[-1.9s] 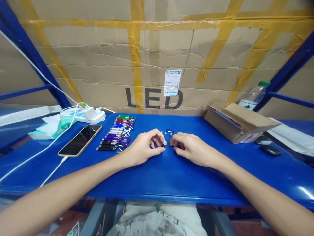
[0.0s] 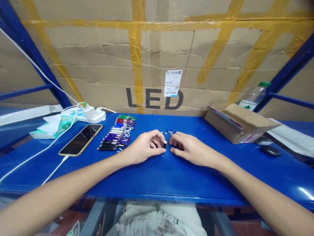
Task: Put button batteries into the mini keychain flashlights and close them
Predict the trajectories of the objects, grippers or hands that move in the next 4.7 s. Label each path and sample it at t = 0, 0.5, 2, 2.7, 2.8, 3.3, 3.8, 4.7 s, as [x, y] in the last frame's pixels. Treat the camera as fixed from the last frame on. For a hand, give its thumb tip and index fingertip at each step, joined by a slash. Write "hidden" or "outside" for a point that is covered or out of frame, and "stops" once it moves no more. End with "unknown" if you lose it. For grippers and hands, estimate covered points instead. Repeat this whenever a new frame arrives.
silver end cap with keychain clip: hidden hidden [177, 138] [178, 138] [178, 138] [173, 134] [170, 140] [166, 144]
left hand: [167, 152]/[164, 143] [167, 151]/[166, 146] [167, 150]/[168, 140] [164, 144]/[164, 136] [164, 145]/[164, 135] [166, 147]/[166, 142] [165, 144]/[166, 141] [162, 145]/[159, 146]
right hand: [172, 149]/[172, 147] [172, 139]/[172, 139] [182, 135]/[179, 136] [182, 136]/[182, 140] [181, 138]/[181, 140] [175, 132]/[175, 134] [172, 138]/[172, 140] [166, 143]/[169, 146]

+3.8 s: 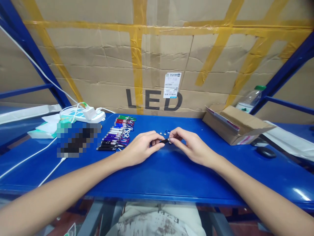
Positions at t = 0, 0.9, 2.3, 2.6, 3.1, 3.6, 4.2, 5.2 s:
left hand: [165, 144]/[166, 142] [162, 146]/[159, 147] [161, 145]/[160, 145] [162, 144]/[160, 142] [163, 145]/[161, 144] stops
right hand: [171, 139]/[171, 141] [165, 143]/[168, 146] [166, 142]/[170, 144] stops

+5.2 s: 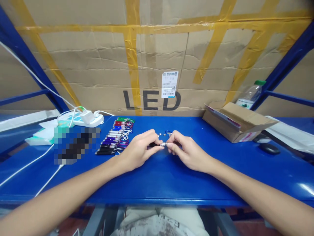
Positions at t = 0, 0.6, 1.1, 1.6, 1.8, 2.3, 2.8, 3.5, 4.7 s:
left hand: [163, 146]/[159, 147] [161, 145]/[158, 148] [162, 146]/[159, 147] [160, 145]/[156, 150] [160, 145]/[158, 148] [162, 144]/[157, 149] [162, 145]/[159, 146] [162, 144]/[163, 142] [163, 144]/[162, 142]

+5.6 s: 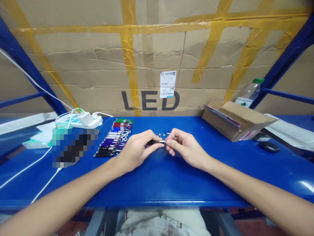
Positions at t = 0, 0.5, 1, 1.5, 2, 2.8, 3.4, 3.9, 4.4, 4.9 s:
right hand: [164, 139]/[169, 143] [165, 138]/[169, 142] [166, 140]/[167, 141] [167, 141]/[165, 140] [168, 143]/[167, 147] [163, 149]/[168, 147] [163, 146]/[166, 144] [164, 144]/[165, 143] [169, 145]/[167, 150] [163, 148]/[169, 146]

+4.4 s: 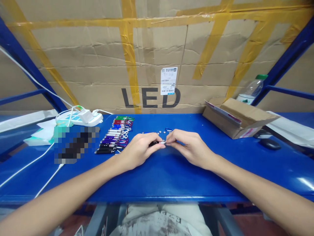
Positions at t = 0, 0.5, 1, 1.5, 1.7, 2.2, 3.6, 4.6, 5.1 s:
black mini flashlight: [157, 143] [160, 143] [156, 141] [161, 140] [161, 138] [157, 141] [156, 138] [154, 139] [156, 133]
left hand: [164, 146]/[162, 145] [163, 147]/[162, 146] [162, 145]/[162, 142] [162, 143]/[162, 143] [160, 139]/[162, 143] [162, 142]/[162, 142] [162, 140]/[163, 137] [165, 142]/[163, 139] [164, 134]/[165, 134]
right hand: [169, 143]/[168, 147] [163, 145]/[170, 144] [164, 143]/[168, 140] [165, 141]/[168, 140] [166, 139]/[168, 138] [168, 141]/[169, 142] [166, 141]/[170, 137] [166, 142]/[171, 140] [165, 142]/[173, 140]

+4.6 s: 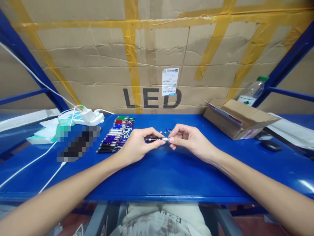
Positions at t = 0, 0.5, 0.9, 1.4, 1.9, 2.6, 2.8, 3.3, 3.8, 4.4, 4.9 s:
black mini flashlight: [156, 139] [157, 133] [158, 131] [159, 132] [159, 132] [159, 133] [159, 133] [158, 134] [158, 134] [160, 135] [157, 137]
left hand: [166, 142]/[164, 139] [166, 134]/[166, 134] [167, 130]/[167, 136] [166, 129]/[166, 138] [166, 129]/[166, 139] [166, 129]/[166, 140] [167, 130]/[168, 139] [166, 131]/[166, 139] [165, 130]/[165, 139] [164, 132]/[167, 135] [165, 137]/[167, 137]

